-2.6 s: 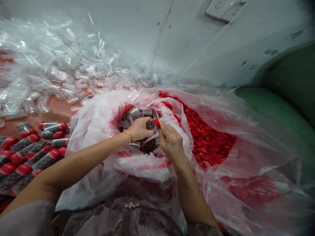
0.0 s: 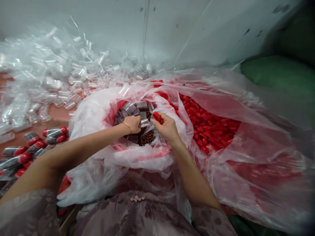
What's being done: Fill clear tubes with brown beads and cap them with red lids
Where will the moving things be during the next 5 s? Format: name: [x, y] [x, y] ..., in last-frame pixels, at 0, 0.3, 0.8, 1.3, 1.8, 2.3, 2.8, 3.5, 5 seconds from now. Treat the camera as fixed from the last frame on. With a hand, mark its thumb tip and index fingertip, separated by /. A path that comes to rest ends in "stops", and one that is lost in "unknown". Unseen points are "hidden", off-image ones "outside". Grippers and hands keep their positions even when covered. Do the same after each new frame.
clear plastic tube: [144, 123] [141, 120] [129, 124] [140, 117] [147, 112] [145, 113] [144, 113] [144, 116] hidden
red lid: [157, 117] [153, 115] [154, 107] [155, 99] [163, 103] [159, 105] [151, 107] [150, 112] hidden
left hand: [141, 129]/[139, 123] [143, 128]/[139, 120] [135, 124]/[128, 126] [139, 134]/[138, 135] [155, 116]/[153, 114] [151, 121]/[148, 111] [149, 119]/[150, 112] [150, 121]/[150, 116] unknown
right hand: [150, 120]/[151, 117] [146, 117]/[149, 120] [146, 110]/[153, 112] [150, 97]/[153, 101] [161, 91]/[159, 97] [159, 96]/[153, 102] [153, 109]/[148, 105] [149, 116]/[146, 106] [207, 129]/[205, 126]

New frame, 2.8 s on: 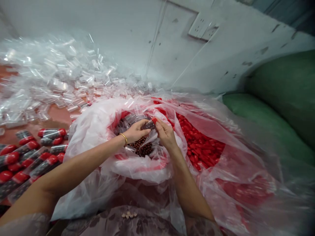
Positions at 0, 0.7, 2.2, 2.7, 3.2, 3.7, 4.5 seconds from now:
red lid: hidden hidden hidden hidden [160, 127] [154, 131] [149, 141]
right hand: [157, 123]/[152, 119] [153, 129]/[150, 119] [200, 147]/[198, 144] [204, 149]/[203, 146] [159, 131]/[155, 130] [148, 133]/[146, 134] [144, 146]/[140, 143]

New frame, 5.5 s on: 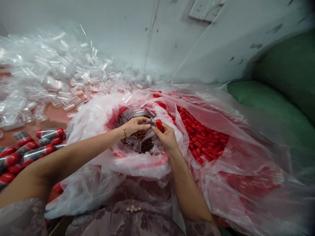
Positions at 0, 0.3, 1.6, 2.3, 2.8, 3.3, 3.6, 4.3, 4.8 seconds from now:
clear plastic tube: [149, 123] [150, 123] [145, 130] [151, 141] hidden hidden hidden hidden hidden
red lid: [159, 125] [160, 123] [149, 129] [154, 140] hidden hidden hidden hidden hidden
red lid: hidden hidden hidden hidden hidden hidden [188, 124] [170, 127] [170, 129]
left hand: [153, 128]/[150, 123] [155, 131]/[152, 124] [146, 135]/[144, 132] [149, 144]/[148, 140] unknown
right hand: [152, 127]/[152, 127] [161, 121]/[156, 123] [157, 125]/[149, 126] [162, 118]/[149, 113] [203, 131]/[198, 127] [204, 132]/[206, 132] [183, 123]/[185, 122] [168, 123]/[165, 121] [167, 125]/[165, 127]

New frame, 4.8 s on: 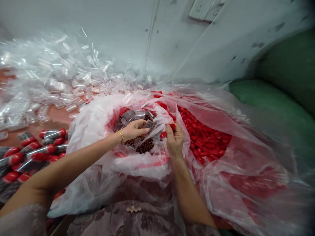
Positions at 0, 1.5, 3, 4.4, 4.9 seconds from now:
clear plastic tube: [148, 125] [144, 126] [142, 128] hidden hidden
red lid: [170, 128] [158, 127] [147, 125] hidden hidden
right hand: [167, 125]/[166, 127] [150, 129]/[153, 123] [149, 129]/[146, 121] [198, 130]/[193, 126] [195, 132]/[197, 131]

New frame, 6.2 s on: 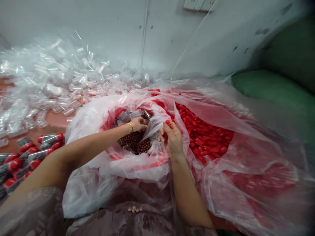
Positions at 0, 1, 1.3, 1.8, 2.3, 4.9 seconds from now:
clear plastic tube: [145, 121] [142, 131] [142, 134] [142, 135] [141, 133] hidden
red lid: [167, 128] [148, 126] [148, 131] [148, 132] [145, 130] hidden
left hand: [147, 126]/[146, 125] [150, 136]/[147, 135] [148, 140]/[145, 139] [148, 144]/[147, 139] [144, 139]/[144, 137] [137, 142]/[134, 140]
right hand: [164, 124]/[165, 126] [151, 130]/[145, 121] [150, 138]/[143, 128] [156, 128]/[147, 132] [148, 129]/[144, 123] [171, 127]/[170, 123]

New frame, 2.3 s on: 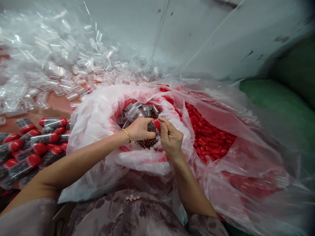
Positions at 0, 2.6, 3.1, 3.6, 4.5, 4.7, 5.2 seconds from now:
clear plastic tube: hidden [146, 131] hidden hidden [148, 138] [147, 139] [152, 132]
red lid: hidden [185, 123] [177, 124] [179, 124] [163, 134] [165, 135] [161, 128]
left hand: [155, 134]/[154, 132] [144, 136]/[140, 134] unknown
right hand: [161, 125]/[157, 117] [185, 125]/[184, 121] [177, 124]/[174, 122] [179, 124]/[177, 122] [154, 141]/[155, 133] [154, 141]/[159, 137] [165, 128]/[157, 125]

